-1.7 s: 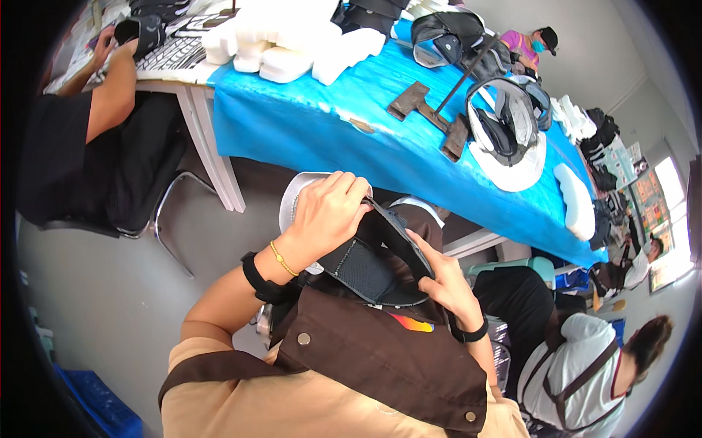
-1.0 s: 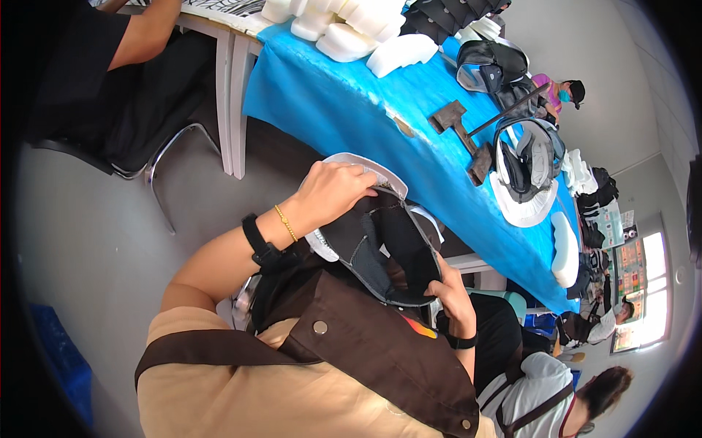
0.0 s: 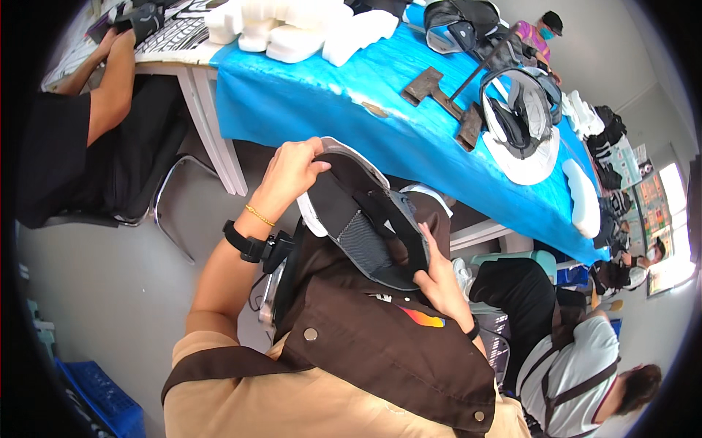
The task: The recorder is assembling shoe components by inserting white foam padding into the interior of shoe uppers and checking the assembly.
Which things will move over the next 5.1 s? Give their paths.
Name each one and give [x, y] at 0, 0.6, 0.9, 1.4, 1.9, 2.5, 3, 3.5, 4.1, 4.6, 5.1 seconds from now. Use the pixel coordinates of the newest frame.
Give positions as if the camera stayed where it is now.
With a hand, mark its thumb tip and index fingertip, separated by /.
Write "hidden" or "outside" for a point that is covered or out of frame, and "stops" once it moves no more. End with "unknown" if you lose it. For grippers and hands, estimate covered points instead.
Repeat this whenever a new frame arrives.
navy shoe upper with white edge: [364, 219] [379, 209] [379, 187] [381, 212] [412, 205] [408, 182] [393, 196] [434, 222] [430, 221] [423, 226] [437, 231]
left hand: [329, 170]/[316, 160] [405, 220]/[416, 211] [417, 254]/[421, 234] [410, 282]/[422, 251] [399, 267]/[399, 257] [391, 213]/[390, 187] [380, 232]/[379, 206] [430, 222]/[426, 222] [408, 244]/[409, 235] [413, 237]/[406, 234] [421, 244]/[420, 238]
right hand: [424, 275]/[426, 225] [406, 281]/[417, 232] [467, 241]/[454, 222] [481, 202]/[445, 175] [445, 207]/[431, 191] [404, 239]/[415, 209] [397, 246]/[401, 230] [439, 236]/[430, 231] [442, 241]/[421, 239] [442, 234]/[429, 245] [454, 239]/[436, 245]

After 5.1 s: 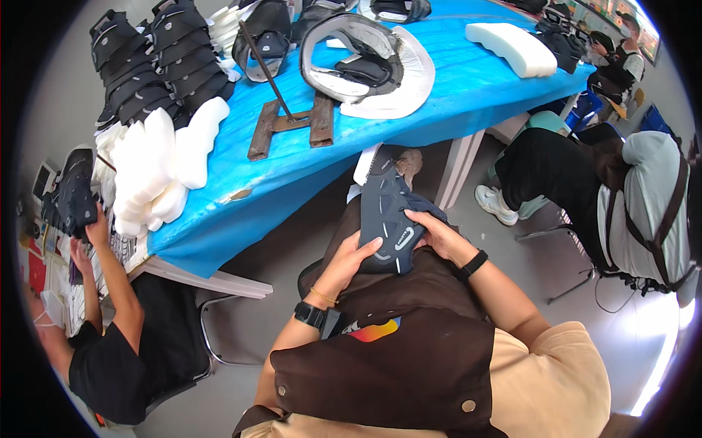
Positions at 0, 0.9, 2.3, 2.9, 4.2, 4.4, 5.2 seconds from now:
navy shoe upper with white edge: [389, 214] [383, 201] [363, 280] [348, 251] [368, 215] [367, 213] [352, 207]
left hand: [380, 238]/[383, 230] [342, 226]/[353, 232] [371, 330]/[348, 332] [403, 303]/[376, 299] [368, 302]/[356, 272] [353, 317]/[337, 262] [334, 274]/[345, 263]
right hand: [409, 207]/[403, 222] [396, 268]/[369, 254] [434, 240]/[413, 240] [378, 253]/[352, 254] [445, 215]/[448, 186] [420, 217]/[399, 204] [376, 311]/[350, 242]

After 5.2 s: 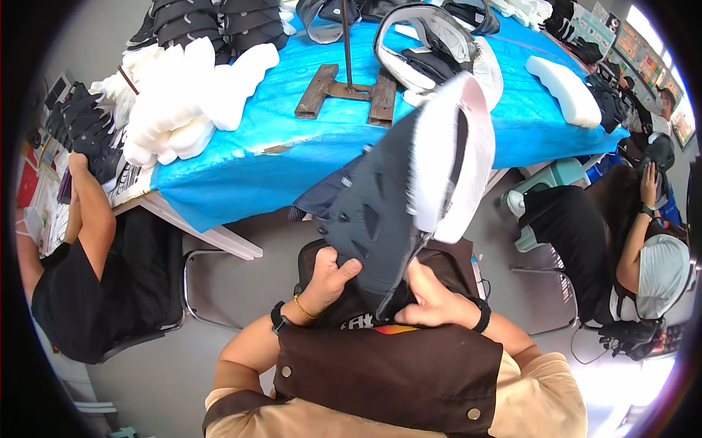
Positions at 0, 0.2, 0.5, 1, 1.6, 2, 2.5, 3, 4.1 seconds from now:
navy shoe upper with white edge: [395, 197] [402, 203] [475, 168] [559, 81] [539, 69] [538, 69] [542, 70] [545, 76] [514, 129]
black inside-out shoe upper: [326, 16] [326, 16] [326, 16] [326, 16] outside outside outside [117, 83] [111, 137]
left hand: [357, 260]/[367, 250] [379, 256]/[382, 246] [438, 221]/[422, 186] [315, 22]/[295, 10] [334, 25]/[325, 0] outside unknown
right hand: [393, 308]/[387, 231] [394, 280]/[394, 234] [463, 226]/[444, 197] [556, 95]/[544, 88] [495, 81]/[530, 90] [496, 84]/[530, 91] [505, 91]/[531, 96] [504, 90]/[532, 99] [469, 190]/[456, 161]

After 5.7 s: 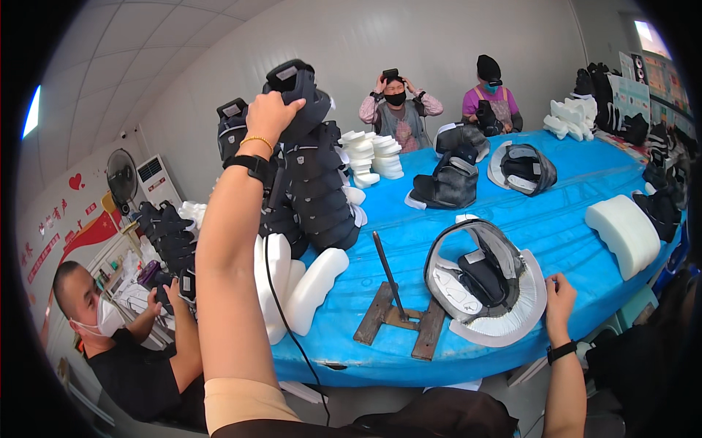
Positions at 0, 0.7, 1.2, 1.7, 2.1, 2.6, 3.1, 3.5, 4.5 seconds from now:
navy shoe upper with white edge: [296, 96] [314, 108] [296, 118] [309, 117] [300, 124] [296, 127] [296, 138] [300, 140] [296, 133]
left hand: [303, 103]/[277, 105] [318, 104]/[295, 104] [297, 103]/[286, 111] [306, 112]/[303, 115] [310, 117]/[297, 113] [325, 122]/[309, 104] [310, 126]/[296, 107] [315, 131]/[297, 105] [335, 164]/[337, 137]
right hand: [551, 279]/[550, 282] [552, 282]/[552, 286] [559, 283]/[557, 288] [571, 285]/[569, 292] [566, 281]/[565, 286] [566, 281]/[567, 287] [571, 283]/[574, 290] [567, 283]/[566, 285] [556, 279]/[555, 281]

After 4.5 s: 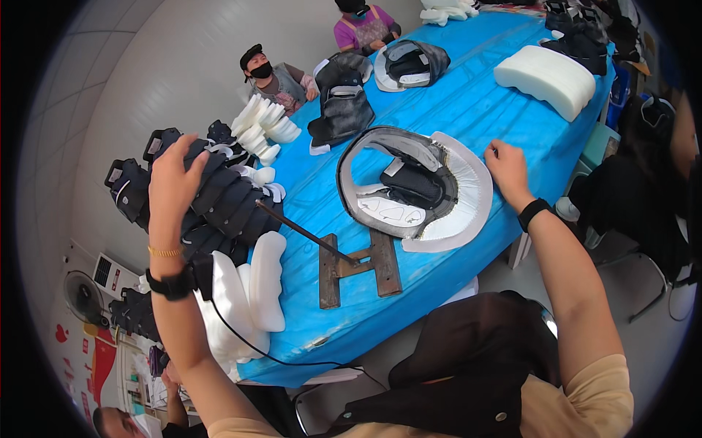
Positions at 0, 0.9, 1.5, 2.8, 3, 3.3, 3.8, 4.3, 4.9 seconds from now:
gray inside-out shoe upper: [411, 188] [418, 181] [378, 201] [472, 423] [454, 437] [468, 411] [481, 425] [465, 427] [467, 425]
thick white foam padding: [267, 280] [267, 280] [267, 280] [267, 280] [267, 280] [267, 280] [267, 280] [262, 261] [247, 271]
left hand: [206, 159]/[197, 135] [382, 203]/[368, 199] [366, 237]/[347, 186] [464, 437]/[467, 433] [415, 434]/[421, 432] [315, 360]/[322, 356] [284, 330]/[285, 326] [272, 275]/[255, 265] [290, 305]/[252, 308]
right hand: [490, 150]/[491, 153] [476, 125]/[472, 143] [458, 231]/[468, 159] [525, 345]/[491, 343] [493, 377]/[467, 371] [487, 365]/[464, 353] [474, 350]/[467, 345] [451, 379]/[440, 371] [467, 344]/[452, 339]

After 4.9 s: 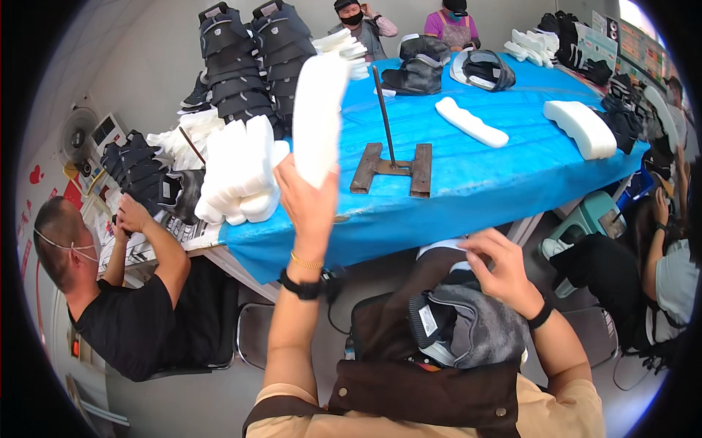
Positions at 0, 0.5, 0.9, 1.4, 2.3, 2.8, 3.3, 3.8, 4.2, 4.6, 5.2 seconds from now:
thick white foam padding: [319, 118] [488, 179] [488, 182] [502, 178] [386, 210] [427, 199] [448, 242] [429, 262] [423, 263] [422, 272] [411, 260]
thin white foam padding: [307, 118] [479, 175] [456, 222] [286, 107] [288, 168] stops
left hand: [330, 170]/[296, 156] [474, 254]/[457, 199] [458, 237]/[452, 194] [303, 150]/[281, 138] [339, 241]/[334, 220] [393, 254]/[379, 229] [441, 299]/[436, 278] [432, 283]/[394, 241] [431, 284]/[386, 250] [429, 295]/[362, 242] [421, 289]/[367, 254]
right hand: [469, 257]/[460, 247] [450, 266]/[458, 223] [452, 258]/[461, 227] [474, 251]/[464, 231] [499, 235]/[491, 200] [506, 216]/[491, 176] [468, 266]/[452, 193] [459, 296]/[434, 230] [456, 280]/[435, 229] [453, 285]/[432, 239] [441, 284]/[439, 219]

